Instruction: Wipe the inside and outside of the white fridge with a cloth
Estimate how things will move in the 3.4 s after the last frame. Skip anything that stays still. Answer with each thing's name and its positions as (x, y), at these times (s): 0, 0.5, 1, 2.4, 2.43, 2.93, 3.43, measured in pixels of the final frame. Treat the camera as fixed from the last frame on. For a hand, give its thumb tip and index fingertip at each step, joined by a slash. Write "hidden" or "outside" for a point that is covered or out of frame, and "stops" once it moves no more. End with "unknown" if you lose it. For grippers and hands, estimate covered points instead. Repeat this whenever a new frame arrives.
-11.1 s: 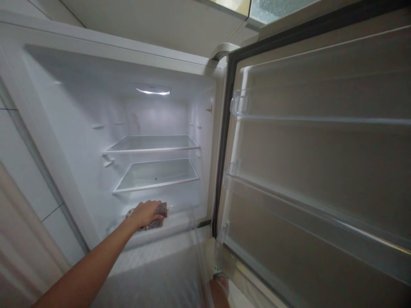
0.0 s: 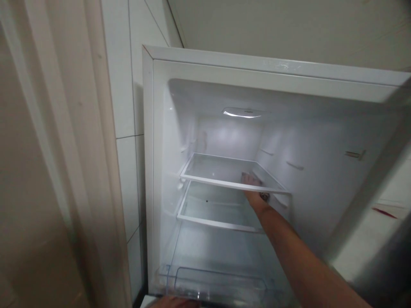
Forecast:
brown patterned cloth: (256, 187) (250, 188) hidden (146, 71) (149, 76) (148, 133) (148, 162)
clear plastic fridge drawer: (217, 284) (217, 284) (217, 284) (217, 284) (217, 284) (212, 285) (216, 264)

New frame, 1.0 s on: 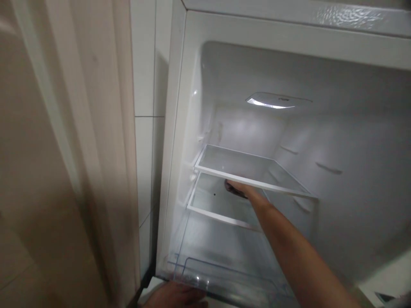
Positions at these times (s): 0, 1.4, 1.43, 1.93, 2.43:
brown patterned cloth: hidden (174, 30) (177, 38) (168, 114) (165, 148)
clear plastic fridge drawer: (230, 281) (230, 281) (230, 281) (219, 278) (222, 257)

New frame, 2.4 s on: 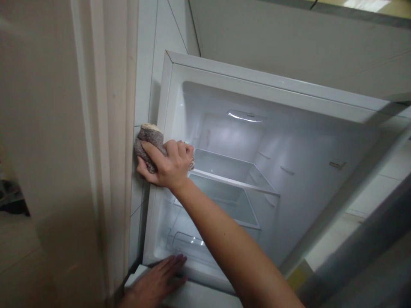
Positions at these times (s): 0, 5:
left hand: outside/(187, 278) (173, 291)/(183, 285)

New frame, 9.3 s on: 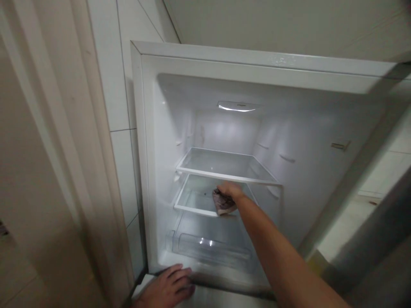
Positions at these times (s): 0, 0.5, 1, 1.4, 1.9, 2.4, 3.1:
brown patterned cloth: hidden (224, 189) (192, 198) (208, 204) (206, 185) (193, 204) (207, 190)
left hand: (182, 302)/(194, 290) (187, 297)/(194, 288) outside/(194, 289) outside/(194, 290) (182, 302)/(193, 292) outside/(193, 290) outside/(195, 291)

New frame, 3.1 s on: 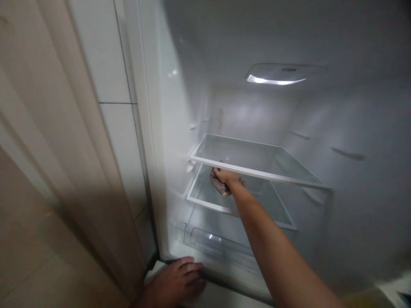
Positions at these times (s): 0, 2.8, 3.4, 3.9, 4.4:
brown patterned cloth: (222, 182) (211, 167) (233, 172) (241, 170) (228, 193)
left hand: outside/(207, 285) (194, 289)/(203, 282) (193, 292)/(203, 285) (193, 292)/(203, 285) outside/(205, 282)
right hand: (215, 167)/(216, 167) (208, 158)/(210, 158) (232, 161)/(232, 163) (238, 161)/(239, 162) (218, 179)/(222, 180)

